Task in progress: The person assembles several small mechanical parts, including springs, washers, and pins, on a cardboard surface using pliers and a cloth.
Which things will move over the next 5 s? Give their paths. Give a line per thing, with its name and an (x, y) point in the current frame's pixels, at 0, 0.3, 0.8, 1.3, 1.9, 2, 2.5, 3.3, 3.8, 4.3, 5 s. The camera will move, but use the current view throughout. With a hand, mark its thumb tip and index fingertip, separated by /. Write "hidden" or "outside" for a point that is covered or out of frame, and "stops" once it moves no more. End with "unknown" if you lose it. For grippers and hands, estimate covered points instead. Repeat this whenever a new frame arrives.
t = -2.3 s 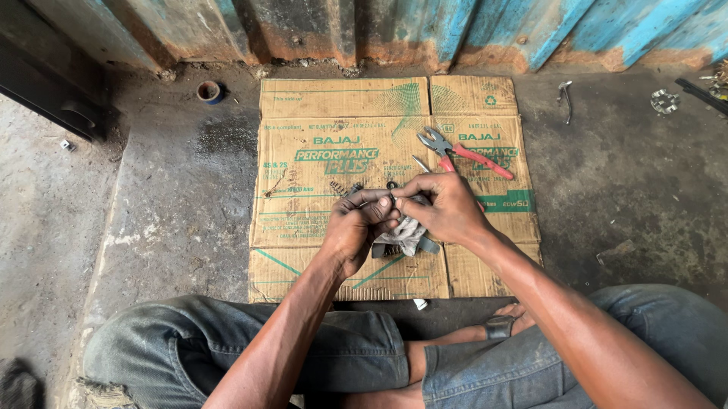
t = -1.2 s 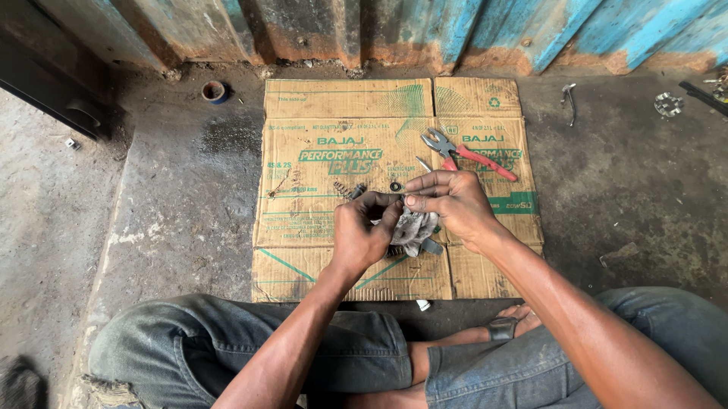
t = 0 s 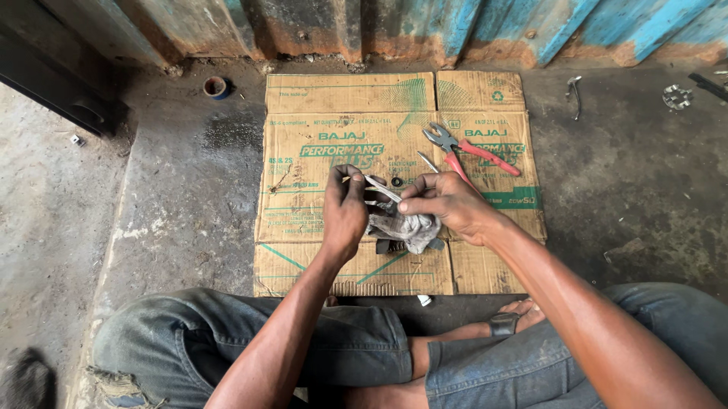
dirty white cloth: (404, 225) (401, 226) (393, 222) (416, 223) (413, 229) (413, 232) (418, 228) (418, 222) (418, 222) (416, 218) (418, 210)
black rubber seal ring: (350, 177) (345, 182) (338, 175) (400, 205) hidden hidden hidden hidden hidden hidden hidden
left hand: (358, 173)/(362, 175) (353, 174)/(357, 175) (348, 175)/(348, 172) (401, 201)/(398, 197) (395, 213)/(398, 197) (392, 209)/(397, 201) (399, 215)/(394, 205) (400, 229)/(393, 218) (397, 223)/(396, 214) stops
right hand: (404, 207)/(404, 201) (402, 217)/(410, 208) (407, 235)/(411, 224) (406, 221)/(401, 191) (400, 229)/(407, 199) (404, 223)/(408, 205) (409, 219)/(401, 206) (414, 227)/(409, 216) (418, 222)/(411, 213) (424, 212)/(412, 214) (438, 198)/(424, 197)

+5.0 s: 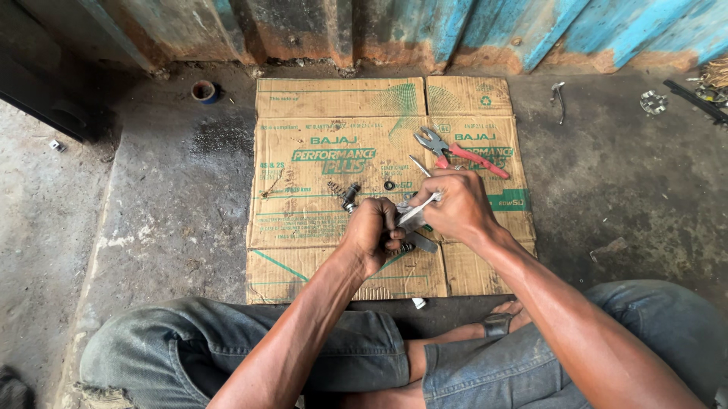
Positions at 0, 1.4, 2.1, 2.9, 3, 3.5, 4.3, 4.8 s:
dirty white cloth: (415, 212) (469, 213) stops
small metal piston: (349, 206) hidden (353, 199) (338, 186) (335, 179) (334, 183) (342, 188) (342, 190)
left hand: (394, 221)/(388, 217) (345, 174)/(364, 180) (346, 222)/(365, 215) (347, 193)/(350, 190) (341, 188)/(343, 184) (351, 183)/(348, 190) (356, 191)/(350, 196) (357, 193)/(351, 197)
right hand: (433, 201)/(419, 200) (411, 186)/(407, 183) (425, 197)/(417, 187) (445, 177)/(437, 180) (441, 168)/(435, 176) (413, 199)/(413, 194) (411, 194)/(410, 184) (425, 189)/(410, 183)

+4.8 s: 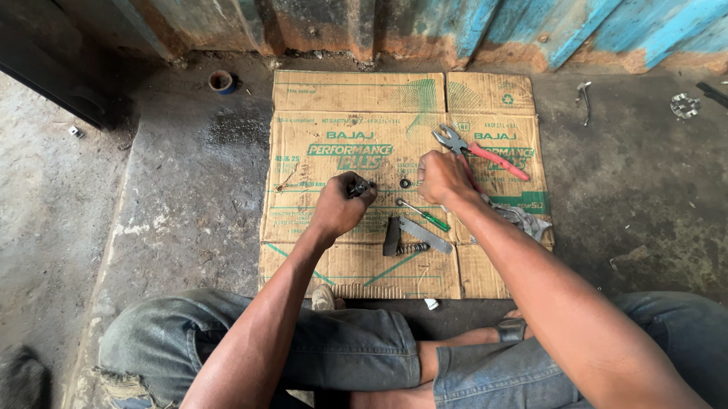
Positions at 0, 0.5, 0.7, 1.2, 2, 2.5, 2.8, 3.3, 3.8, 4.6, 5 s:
dirty white cloth: (519, 222) (519, 222) (519, 222) (532, 242) (515, 260) (475, 254) (465, 251) (447, 238) (442, 236) (441, 225) (435, 222)
small metal piston: (358, 189) (362, 189) (394, 207) hidden hidden hidden hidden hidden hidden hidden hidden
left hand: (374, 192)/(367, 196) (378, 195)/(371, 200) (409, 205)/(403, 217) (475, 220)/(454, 212) (428, 238)/(439, 239) (426, 252)/(430, 254) (429, 256)/(440, 259) (419, 217)/(432, 221) (413, 223)/(426, 221) (422, 226)/(428, 217) (414, 216)/(414, 211)
right hand: (440, 189)/(425, 183) (426, 189)/(434, 170) (473, 203)/(478, 184) (476, 192)/(481, 172) (475, 204)/(473, 177) (461, 208)/(446, 177) (467, 203)/(451, 171) (437, 219)/(433, 187) (437, 234)/(432, 205) (460, 205)/(461, 200) (438, 208)/(458, 202)

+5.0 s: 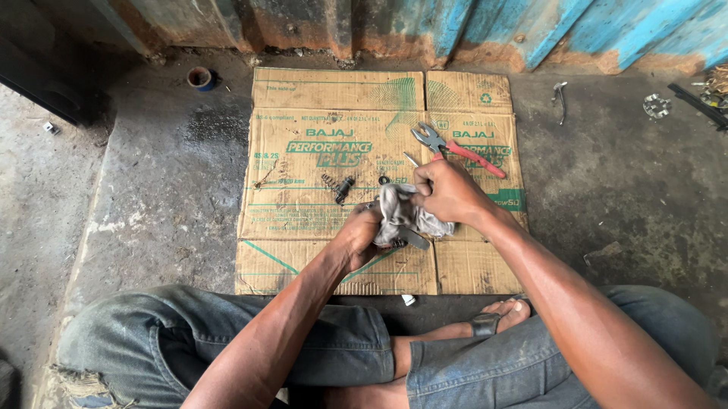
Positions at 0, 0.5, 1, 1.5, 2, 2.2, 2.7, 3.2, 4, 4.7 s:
dirty white cloth: (407, 214) (401, 217) (411, 216) (479, 216) (454, 235) stops
small metal piston: hidden hidden (380, 226) (376, 202) (388, 206) stops
right hand: (415, 202)/(434, 195) (407, 215)/(402, 199) (412, 203)/(414, 195) (520, 201)/(518, 200) (413, 196)/(408, 186) (397, 206)/(393, 196) (400, 206)/(395, 197) (409, 219)/(404, 202) (402, 215)/(391, 197) (400, 210)/(392, 198)

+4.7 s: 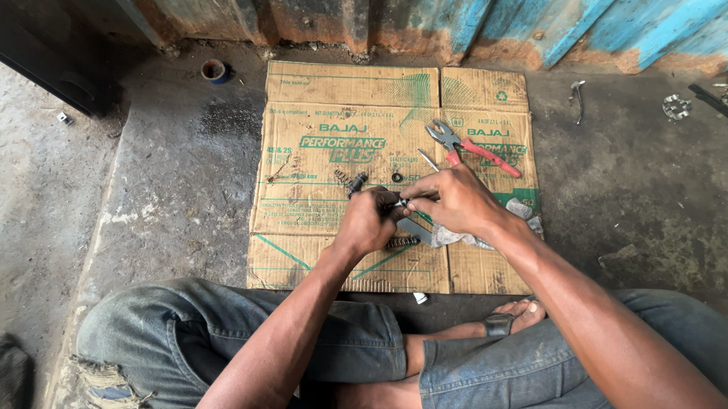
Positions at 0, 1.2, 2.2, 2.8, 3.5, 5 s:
small metal piston: (398, 203) (391, 200) (395, 201) (304, 164) (349, 168) (382, 192)
steel coil spring: (404, 241) (404, 241) (404, 241) (404, 241) (404, 241) (412, 185)
left hand: (407, 210)/(403, 203) (386, 208)/(392, 196) (389, 209)/(392, 200) (318, 143)/(322, 177) (357, 170)/(363, 169) (394, 201)/(391, 197)
right hand: (415, 206)/(407, 194) (404, 205)/(400, 195) (405, 206)/(402, 198) (443, 182)/(434, 178) (441, 208)/(436, 184) (421, 199)/(418, 181)

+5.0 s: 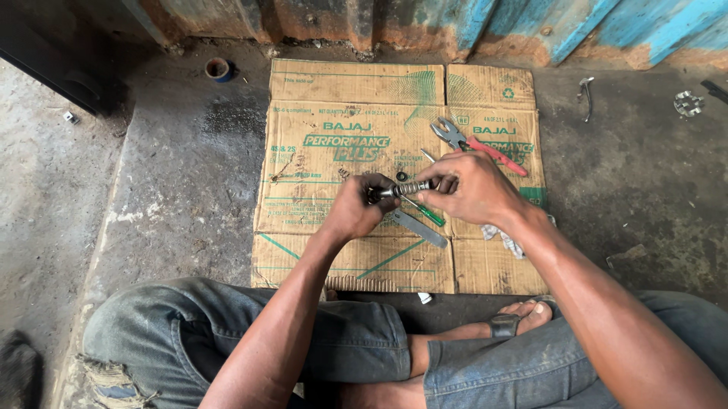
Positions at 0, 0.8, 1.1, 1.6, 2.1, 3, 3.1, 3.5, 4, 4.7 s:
small metal piston: (384, 193) (383, 181) (369, 170) (366, 171) (366, 179) (299, 156) (299, 155) (304, 156) (326, 162) (335, 166)
steel coil spring: (414, 186) (402, 181) (397, 176) (385, 180) (384, 190) (318, 160) (318, 158) (324, 160) (347, 168) (355, 176)
left hand: (396, 202)/(393, 198) (380, 183)/(389, 162) (370, 169)/(367, 156) (357, 163)/(365, 154) (361, 171)/(369, 159) (293, 152)/(294, 140) (291, 150)/(293, 141) (293, 148)/(299, 142) (318, 153)/(322, 144) (327, 159)/(332, 148)
right hand: (423, 200)/(420, 182) (417, 186)/(415, 179) (417, 178)/(413, 177) (403, 190)/(400, 192) (397, 203)/(397, 201) (371, 206)/(386, 197) (357, 207)/(378, 199) (375, 204)/(381, 205) (514, 213)/(516, 205) (511, 216)/(507, 210)

